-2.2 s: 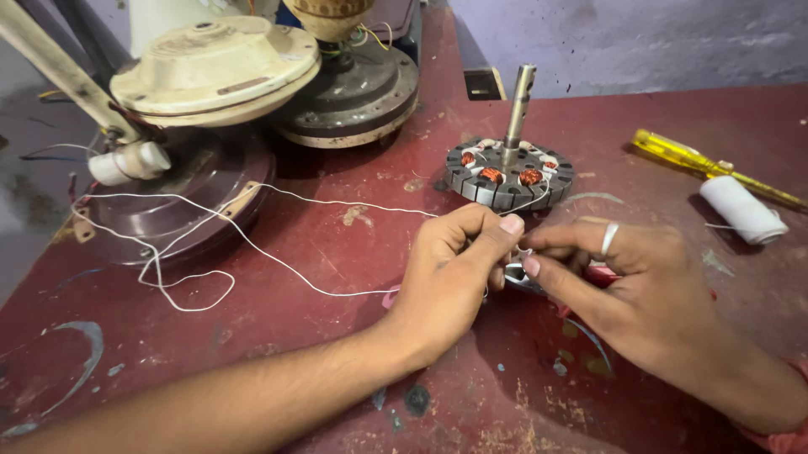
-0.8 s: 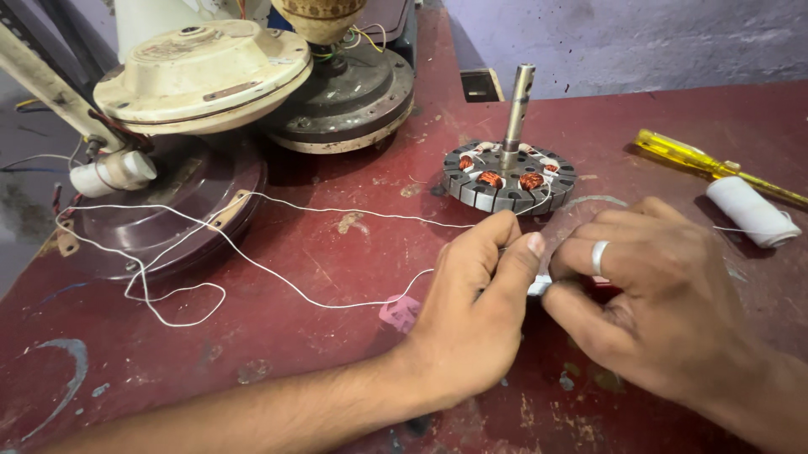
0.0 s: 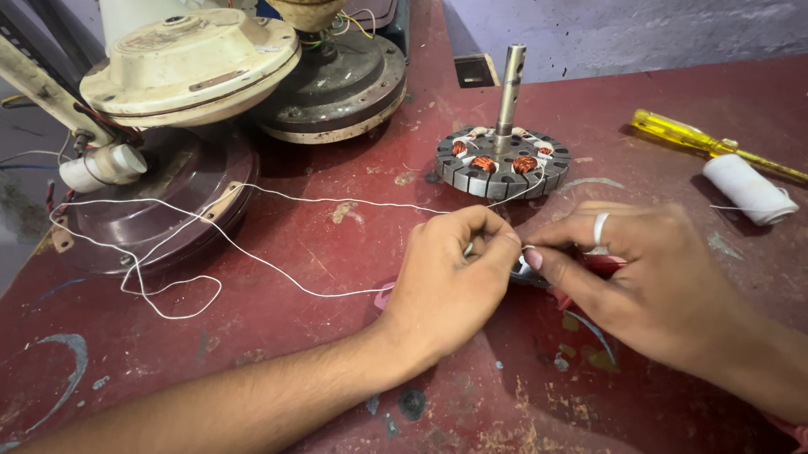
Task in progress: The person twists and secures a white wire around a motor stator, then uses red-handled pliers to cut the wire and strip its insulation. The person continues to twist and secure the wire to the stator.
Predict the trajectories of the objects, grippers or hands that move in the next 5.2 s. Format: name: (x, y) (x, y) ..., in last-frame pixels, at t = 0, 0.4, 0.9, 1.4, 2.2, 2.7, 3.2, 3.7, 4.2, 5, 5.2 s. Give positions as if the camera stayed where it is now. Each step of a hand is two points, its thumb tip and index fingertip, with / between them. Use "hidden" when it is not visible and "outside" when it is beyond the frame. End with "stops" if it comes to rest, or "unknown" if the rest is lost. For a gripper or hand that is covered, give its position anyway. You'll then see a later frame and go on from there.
left hand: (505, 240)/(510, 255) (517, 234)/(512, 263) (528, 241)/(510, 274) (524, 234)/(517, 266) (538, 249)/(490, 289) (535, 248)/(490, 287) (479, 211)/(469, 190) (521, 233)/(515, 226) (486, 194)/(486, 206) (487, 207)/(486, 180) (497, 203)/(496, 207)
right hand: (543, 263)/(530, 246) (546, 263)/(527, 232) (558, 269)/(554, 244) (553, 264)/(548, 241) (546, 273)/(551, 241) (548, 272)/(549, 248) (553, 233)/(541, 224) (546, 242)/(537, 229) (570, 213)/(561, 192) (588, 196)/(577, 184) (591, 194)/(591, 177)

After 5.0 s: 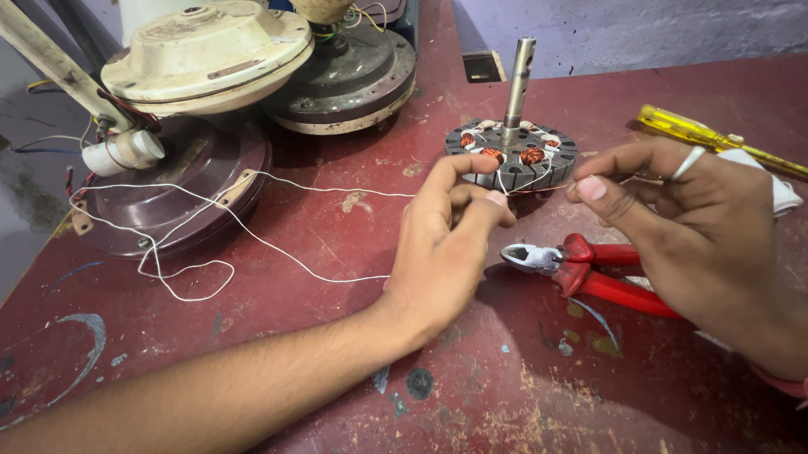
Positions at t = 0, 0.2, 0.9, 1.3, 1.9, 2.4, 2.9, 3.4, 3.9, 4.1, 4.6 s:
red-handled cutting pliers: (585, 269) (585, 269) (585, 269) (585, 269) (585, 269) (585, 269) (585, 269) (592, 215) (626, 158) (606, 177) (603, 177)
left hand: (493, 198)/(493, 173) (503, 195)/(502, 200) (513, 200)/(519, 203) (537, 226)/(541, 205) (544, 223)/(542, 220) (541, 216)/(541, 216) (505, 183)/(508, 195) (465, 171)/(486, 189) (489, 176)/(506, 214) (500, 190)/(517, 228) (514, 203)/(532, 240)
right hand: (593, 189)/(582, 178) (597, 187)/(597, 170) (620, 219)/(580, 191) (552, 240)/(554, 200) (585, 208)/(595, 204) (579, 211)/(584, 206) (579, 285)/(603, 224) (606, 228)/(596, 240) (645, 189)/(624, 140) (638, 199)/(628, 121) (619, 177)/(628, 114)

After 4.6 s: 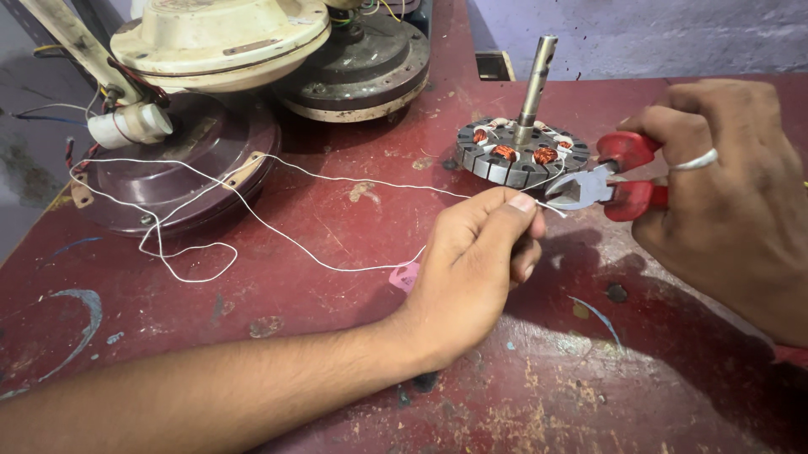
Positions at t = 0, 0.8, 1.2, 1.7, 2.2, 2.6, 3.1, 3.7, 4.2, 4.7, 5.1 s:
red-handled cutting pliers: (625, 178) (626, 190) (629, 208) (617, 211) (613, 228) (616, 228) (610, 217) (628, 233) (622, 234) (604, 282) (571, 312)
left hand: (522, 203)/(538, 241) (537, 210)/(547, 250) (546, 221)/(557, 263) (534, 214)/(544, 256) (538, 219)/(549, 255) (541, 213)/(550, 252) (551, 230)/(556, 261) (561, 238)/(560, 268) (559, 239)/(557, 264) (513, 179)/(519, 197) (533, 201)/(536, 212)
right hand: (626, 184)/(641, 120) (606, 186)/(638, 139) (594, 219)/(616, 174) (601, 227)/(624, 209) (579, 259)/(575, 239) (601, 259)/(591, 237) (593, 240)/(595, 189) (588, 257)/(594, 234) (600, 256)/(590, 230) (602, 281)/(579, 255) (584, 304)/(555, 242)

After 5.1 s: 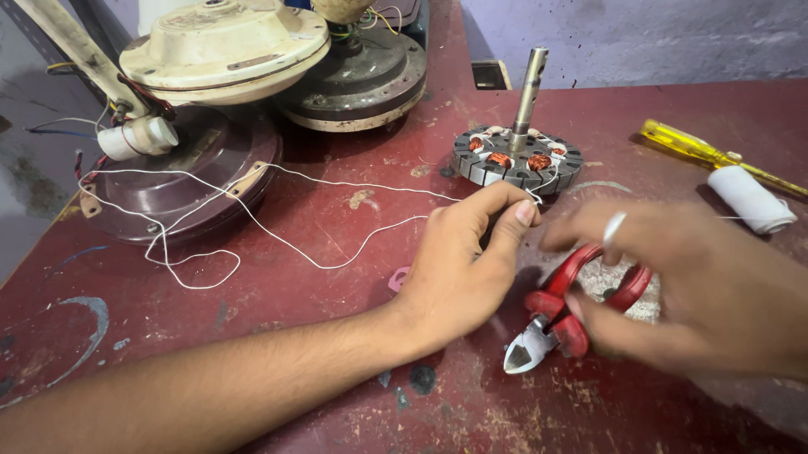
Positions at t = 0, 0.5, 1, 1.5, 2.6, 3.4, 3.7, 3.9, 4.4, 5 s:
left hand: (529, 206)/(533, 217) (545, 227)/(550, 232) (498, 180)/(518, 198) (514, 193)/(540, 207) (528, 208)/(537, 206) (535, 208)/(544, 215) (538, 220)/(542, 234) (535, 220)/(537, 234) (526, 208)/(533, 220) (539, 227)/(539, 218)
right hand: (580, 307)/(551, 247) (574, 243)/(575, 220) (617, 192)/(614, 141) (540, 265)/(547, 218) (597, 200)/(599, 200) (565, 226)/(551, 201) (563, 218)/(550, 211) (607, 187)/(597, 196) (594, 200)/(581, 196) (577, 204)/(563, 200)

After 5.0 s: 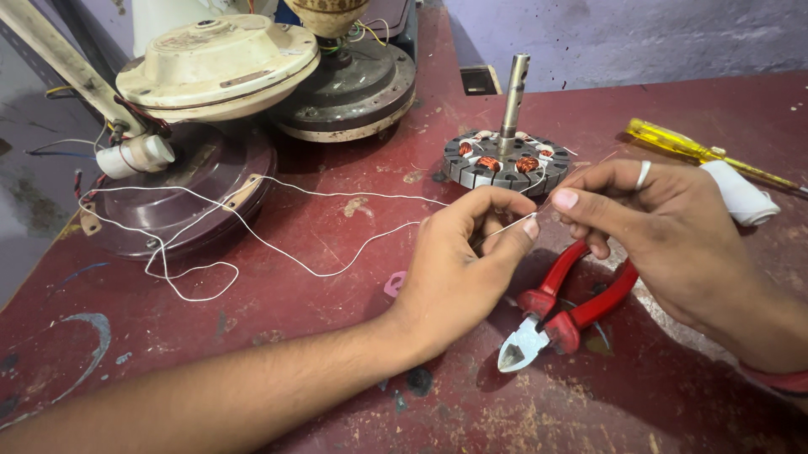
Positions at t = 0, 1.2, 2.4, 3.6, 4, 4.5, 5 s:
red-handled cutting pliers: (561, 309) (561, 309) (680, 177) (610, 193) (682, 148) (620, 170) (630, 186)
left hand: (531, 228)/(531, 219) (532, 226)/(536, 224) (502, 207)/(490, 228) (533, 225)/(535, 240) (532, 224)/(536, 231) (533, 216)/(539, 219) (536, 226)/(542, 238)
right hand: (569, 203)/(555, 200) (553, 235)/(546, 210) (663, 235)/(613, 206) (600, 175)/(607, 156) (656, 179)/(625, 128) (617, 236)/(578, 149) (632, 161)/(622, 134)

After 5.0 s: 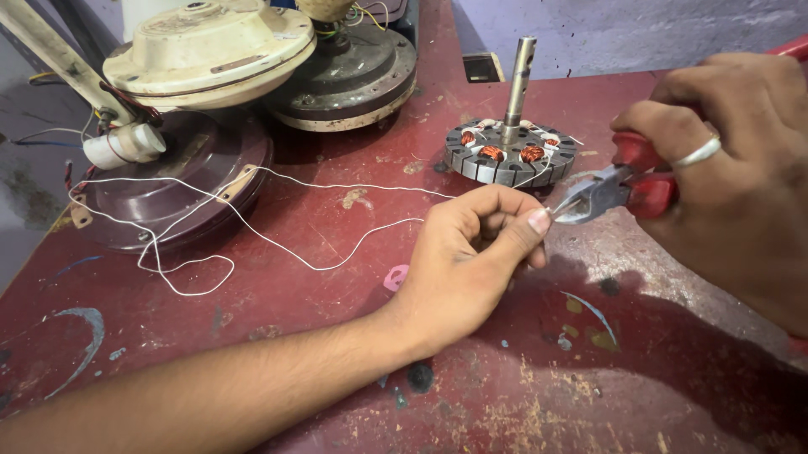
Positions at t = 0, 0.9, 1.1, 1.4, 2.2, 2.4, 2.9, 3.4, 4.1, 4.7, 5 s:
red-handled cutting pliers: (640, 175) (631, 179) (625, 182) (619, 181) (615, 187) (615, 188) (619, 190) (625, 189) (630, 183) stops
left hand: (540, 217)/(547, 230) (526, 202)/(546, 213) (523, 200)/(543, 216) (518, 203)/(533, 230) (525, 202)/(538, 242) (532, 205)/(541, 242) (541, 213)/(547, 244) (544, 217)/(553, 243) (558, 242)/(547, 212) (553, 223)/(561, 232) (546, 224)/(552, 243)
right hand: (640, 150)/(631, 121) (629, 185)/(622, 141) (625, 188)/(617, 145) (624, 188)/(616, 149) (619, 196)/(611, 148) (617, 203)/(610, 152) (632, 213)/(600, 155) (630, 203)/(610, 156) (636, 192)/(626, 148) (633, 202)/(620, 158) (638, 205)/(621, 146)

